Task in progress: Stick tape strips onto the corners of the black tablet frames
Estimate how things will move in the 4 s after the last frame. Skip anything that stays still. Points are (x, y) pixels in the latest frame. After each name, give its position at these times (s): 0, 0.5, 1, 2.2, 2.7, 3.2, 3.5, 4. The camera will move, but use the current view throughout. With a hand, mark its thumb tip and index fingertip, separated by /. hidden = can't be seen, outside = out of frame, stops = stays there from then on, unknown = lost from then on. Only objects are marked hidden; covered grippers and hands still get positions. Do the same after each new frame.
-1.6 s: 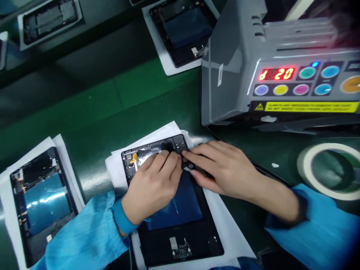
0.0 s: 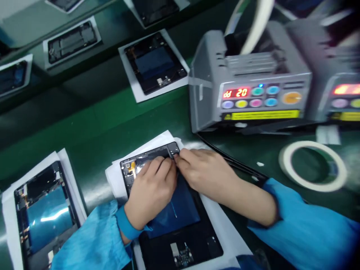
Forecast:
black tablet frame on white paper: (169, 208) (169, 208) (169, 208) (169, 208) (169, 208) (171, 208) (160, 208) (149, 207)
small white tape strip: hidden (179, 163) (177, 157) (177, 161) (174, 164) (171, 167) hidden hidden
left hand: (174, 174)/(175, 165) (176, 168)/(176, 165) (173, 165)/(175, 164) (173, 158)/(172, 159) (173, 160)/(173, 161) (133, 201)/(131, 184) (135, 202)/(136, 181) (135, 201)/(136, 180)
right hand: (181, 162)/(178, 161) (195, 176)/(185, 161) (185, 173)/(177, 162) unknown

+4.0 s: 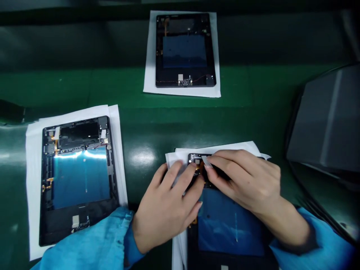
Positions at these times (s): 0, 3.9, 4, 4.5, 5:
black tablet frame on white paper: hidden (199, 221) (200, 221) (202, 228) (202, 228)
small white tape strip: hidden outside outside (246, 187) (247, 194)
left hand: (199, 200)/(204, 176) outside (237, 268)/(218, 265) (234, 191)/(235, 181) (227, 189)/(224, 186)
right hand: (209, 165)/(209, 161) (348, 224)/outside (308, 219)/(303, 214) (258, 198)/(245, 186) (258, 201)/(247, 189)

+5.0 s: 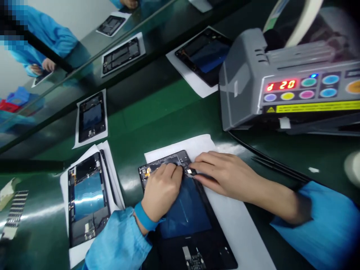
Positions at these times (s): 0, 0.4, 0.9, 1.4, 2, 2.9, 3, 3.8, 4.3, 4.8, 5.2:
small white tape strip: (190, 172) (188, 174) (187, 174) (187, 174) (187, 173) (187, 173) (189, 171) (187, 177) (188, 179) (189, 176) (191, 178)
left hand: (179, 173)/(180, 172) (182, 175)/(181, 178) (182, 175)/(181, 177) (182, 175)/(181, 179) (182, 175)/(182, 177) (184, 174)/(182, 176) (184, 174)/(183, 176) (183, 172)/(184, 173) (184, 173)/(184, 175) (187, 174)/(187, 176) (189, 175)/(189, 176)

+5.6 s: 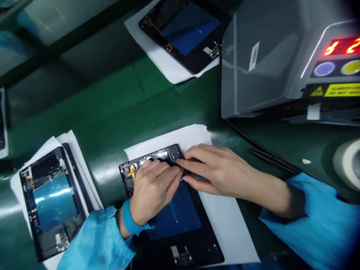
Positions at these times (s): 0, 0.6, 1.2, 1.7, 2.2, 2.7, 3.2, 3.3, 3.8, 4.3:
small white tape strip: (183, 178) (181, 185) (182, 182) (180, 183) (187, 189) (178, 165) (178, 165) (176, 166) (176, 165) (175, 162)
left hand: (180, 173)/(179, 174) (175, 173)/(174, 174) (174, 174)/(174, 173) (174, 174)/(174, 173) (174, 174)/(174, 174) (172, 174)/(172, 175) (172, 173)/(172, 175) (172, 174)/(172, 175) (171, 171)/(172, 173) (176, 168)/(172, 172)
right hand: (185, 175)/(179, 163) (186, 184)/(181, 171) (186, 183)/(180, 173) (185, 183)/(179, 173) (193, 190)/(186, 182) (183, 168)/(180, 164) (181, 168)/(180, 167) (181, 169)/(180, 168) (187, 180)/(177, 170) (232, 197)/(220, 191)

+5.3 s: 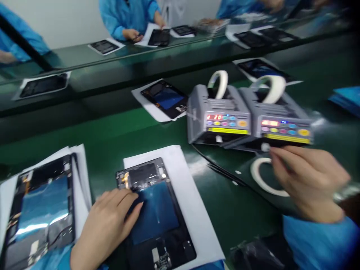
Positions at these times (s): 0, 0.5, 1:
small white tape strip: (271, 147) (271, 146) (196, 190)
left hand: (141, 204)/(140, 199) (134, 193)/(135, 189) (127, 195)/(128, 186)

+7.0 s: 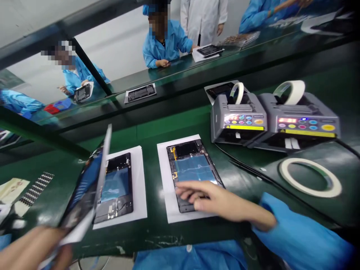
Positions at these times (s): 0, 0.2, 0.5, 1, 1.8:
black tablet frame on white paper: hidden (166, 172) (195, 176) (196, 181) (196, 181)
small white tape strip: (238, 135) (238, 135) (238, 135) (231, 141) (206, 149)
right hand: (194, 209)/(177, 189) (202, 171)/(182, 162) (235, 155)/(235, 146) (233, 144)/(231, 144) (209, 149)/(206, 148)

